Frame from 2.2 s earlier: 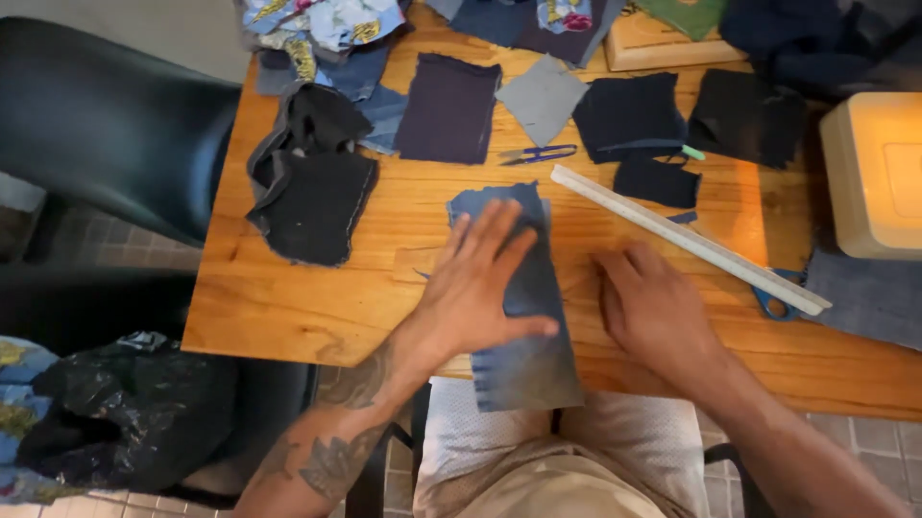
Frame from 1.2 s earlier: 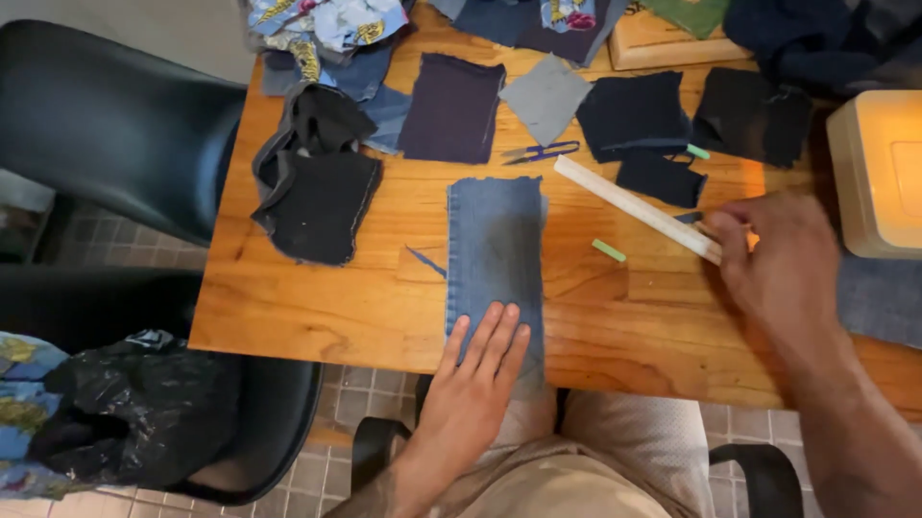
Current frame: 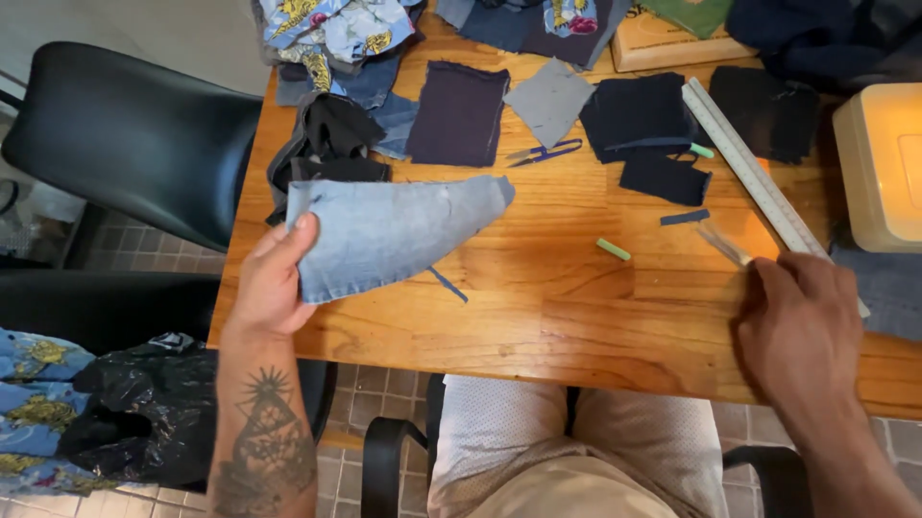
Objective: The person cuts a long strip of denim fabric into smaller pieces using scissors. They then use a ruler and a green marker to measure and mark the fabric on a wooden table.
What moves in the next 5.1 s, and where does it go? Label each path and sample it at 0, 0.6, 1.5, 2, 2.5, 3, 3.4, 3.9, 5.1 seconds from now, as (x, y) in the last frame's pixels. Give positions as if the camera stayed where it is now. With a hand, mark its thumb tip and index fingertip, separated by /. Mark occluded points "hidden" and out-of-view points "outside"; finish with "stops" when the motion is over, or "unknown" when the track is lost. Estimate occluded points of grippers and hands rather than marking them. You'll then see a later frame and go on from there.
long blue denim strip: (389, 235) (519, 307) (522, 305) (531, 307) (537, 306) (545, 304) (553, 304) (560, 301) (548, 303)
blue-handled scissors: (749, 262) (754, 314) (659, 349) (577, 303) (584, 292) (592, 280) (595, 273) (599, 260) (681, 247)
left hand: (314, 223)/(337, 222) (562, 440)/(560, 368) (541, 256)/(553, 233) (552, 252)/(557, 245) (559, 247)/(553, 238) (576, 239)/(566, 227) (584, 244)/(573, 235) (601, 248)/(587, 235) (562, 221)/(533, 188)
right hand: (771, 298)/(760, 260) (778, 380)/(755, 331) (667, 411)/(661, 356) (579, 362)/(577, 307) (586, 344)/(585, 290) (599, 334)/(595, 283) (598, 322)/(597, 272) (600, 316)/(598, 266) (676, 304)/(686, 256)

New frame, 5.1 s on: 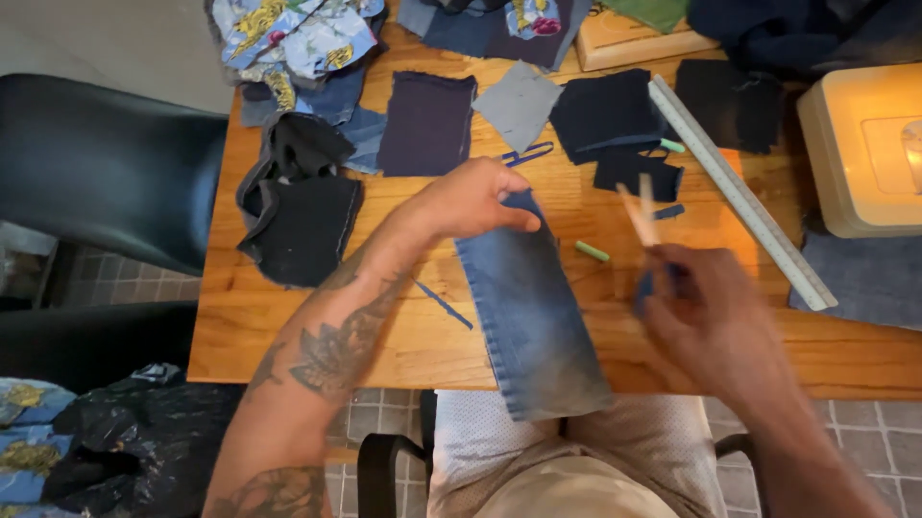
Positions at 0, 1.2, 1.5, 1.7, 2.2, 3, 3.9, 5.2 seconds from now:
long blue denim strip: (529, 309) (483, 248) (478, 205) (477, 248) (483, 258) (488, 281) (460, 264) (460, 265)
blue-handled scissors: (653, 248) (712, 263) (727, 267) stops
left hand: (537, 226)/(504, 195) (447, 196)/(438, 156) (431, 244)/(450, 256) (431, 320)/(455, 325) (420, 214)/(410, 200) (450, 243)/(451, 218) (491, 341)/(492, 326) (507, 412)/(516, 341)
right hand: (654, 303)/(660, 253) (498, 180)/(504, 169) (553, 253)/(520, 237) (568, 316)/(535, 314) (517, 330)/(519, 326) (509, 373)/(502, 360) (518, 352)/(519, 344) (490, 372)/(490, 282)

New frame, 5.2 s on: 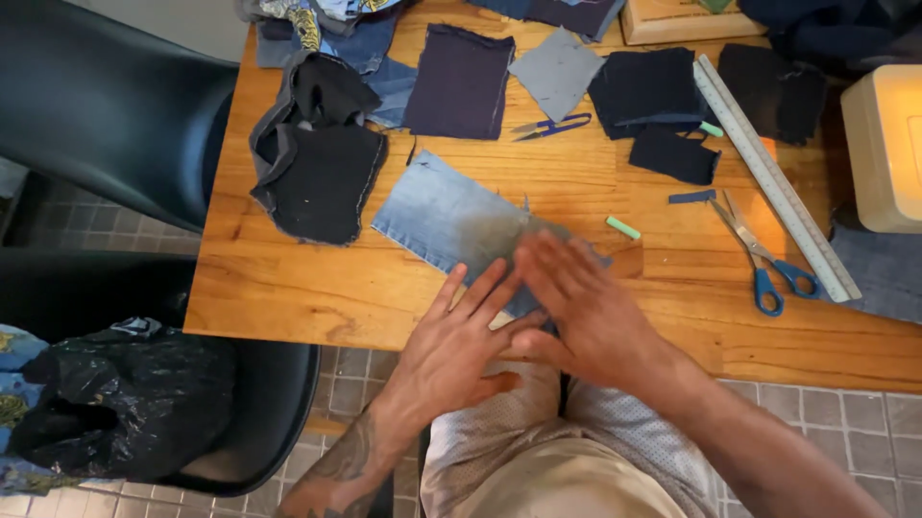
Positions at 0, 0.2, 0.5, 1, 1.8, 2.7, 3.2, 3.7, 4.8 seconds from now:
long blue denim strip: (483, 237) (489, 248) (482, 255) (489, 269) (419, 254) (419, 273) stops
white triangular ruler: (775, 178) (775, 178) (775, 178) (775, 178) (775, 178) (757, 162) (514, 230) (488, 234) (528, 225)
green chalk marker: (622, 227) (622, 227) (622, 227) (622, 227) (622, 227) (622, 227) (622, 227) (666, 192) (696, 225)
left hand: (521, 388)/(538, 317) (524, 386)/(544, 316) (562, 389)/(551, 302) (581, 362)/(556, 308) (229, 219)/(225, 220) (570, 318)/(558, 311) (532, 281)/(526, 254) (503, 234)/(513, 230) (539, 237)/(535, 203)
right hand: (515, 344)/(520, 254) (599, 274)/(602, 220) (780, 264)/(787, 232) (771, 283)/(765, 262) (596, 324)/(619, 296) (801, 212)/(797, 226) (566, 350)/(564, 331) (654, 206)/(660, 191) (645, 242)/(663, 220)

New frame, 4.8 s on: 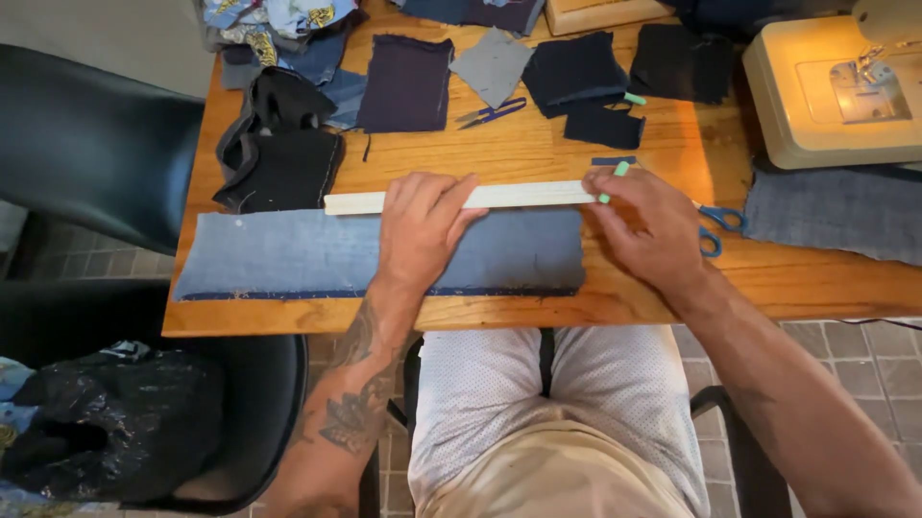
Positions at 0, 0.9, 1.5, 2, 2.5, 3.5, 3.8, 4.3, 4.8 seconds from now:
white triangular ruler: (468, 197) (464, 205) (457, 215) (460, 216) (461, 215) (463, 215) (458, 217) (442, 216) (465, 221)
green chalk marker: (615, 178) (598, 189) (589, 199) (589, 161) (470, 219) (476, 230) (490, 215) (422, 217) (382, 227)
left hand: (484, 211)/(476, 180) (461, 220)/(451, 196) (422, 226)/(419, 212) (417, 218)/(416, 213) (417, 219)/(416, 218) (418, 218)/(415, 217) (410, 220)/(408, 207) (379, 223)/(377, 212) (379, 224)/(377, 217)
right hand: (579, 204)/(589, 179) (584, 213)/(591, 174) (581, 217)/(580, 193) (587, 191)/(584, 175) (496, 233)/(486, 221) (499, 240)/(490, 230) (509, 224)/(504, 213) (446, 226)/(437, 216) (411, 235)/(398, 228)

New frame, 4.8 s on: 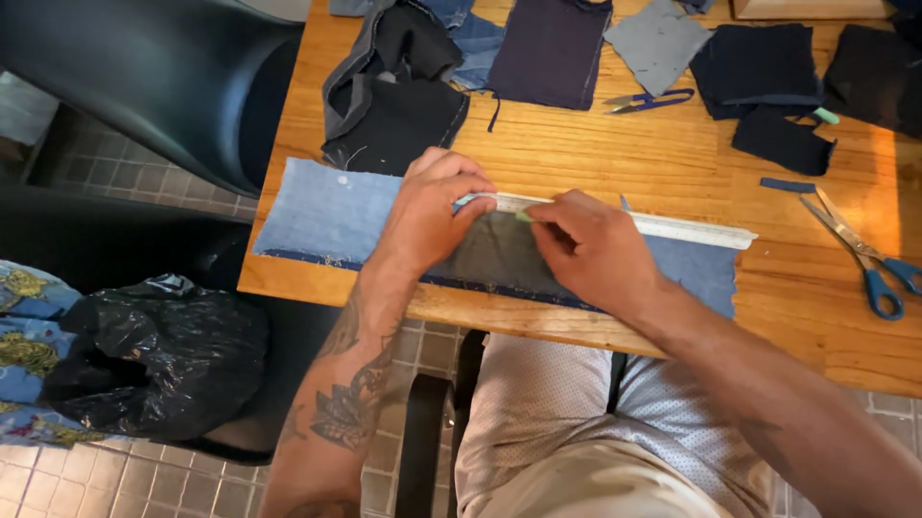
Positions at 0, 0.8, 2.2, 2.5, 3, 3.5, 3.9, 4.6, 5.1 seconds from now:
long blue denim strip: (493, 245) (493, 245) (646, 276) (654, 276) stops
white triangular ruler: (605, 220) (603, 217) (646, 223) (637, 224) (624, 222) (634, 226) (637, 223) (644, 226) (650, 228)
green chalk marker: (526, 216) (524, 230) (770, 275) (770, 277) (769, 276) (772, 276) (773, 275) (579, 227) (559, 228)
left hand: (492, 201)/(492, 193) (492, 201)/(490, 192) (545, 210)/(543, 205) (538, 205)/(535, 199) (524, 203)/(521, 200) (529, 208)/(526, 202) stops
right hand: (536, 224)/(526, 214) (537, 227)/(529, 215) (779, 281)/(771, 268) (777, 282)/(770, 270) (777, 282)/(771, 271) (778, 282)/(772, 271) (778, 282)/(772, 272) (587, 236)/(584, 223) (571, 234)/(563, 226)

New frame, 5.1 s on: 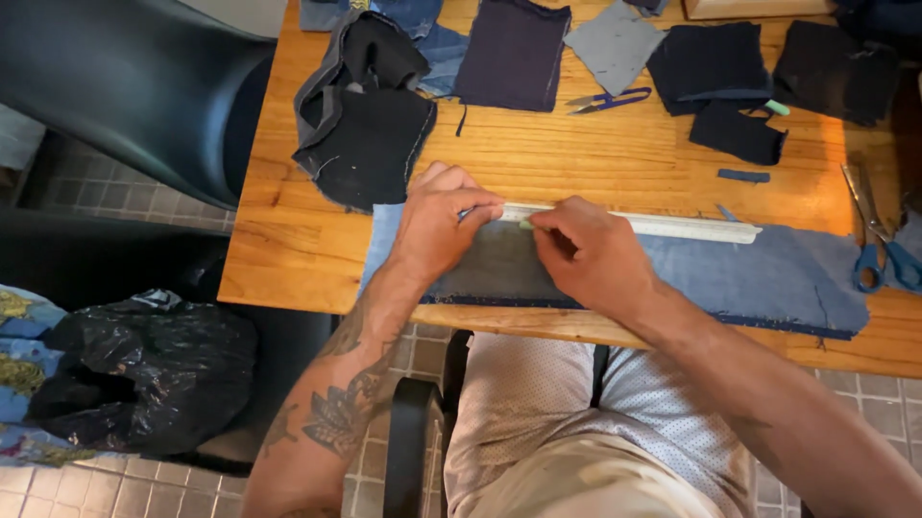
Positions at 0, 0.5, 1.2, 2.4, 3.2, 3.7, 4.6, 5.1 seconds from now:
long blue denim strip: (619, 268) (619, 268) (619, 268) (665, 275) stops
white triangular ruler: (617, 222) (614, 220) (593, 177) (530, 224) (535, 225) (535, 226) (486, 221) (477, 221)
green chalk marker: (527, 224) (526, 231) (628, 227) (781, 247) stops
left hand: (501, 208)/(501, 203) (500, 207)/(501, 202) (473, 191)/(473, 185) (430, 218)/(431, 212) (436, 214)/(436, 209) (434, 213)/(434, 209) (414, 214)/(420, 207) (405, 213)/(411, 206)
right hand: (540, 231)/(531, 222) (539, 232)/(530, 227) (645, 233)/(636, 220) (796, 248)/(794, 239) stops

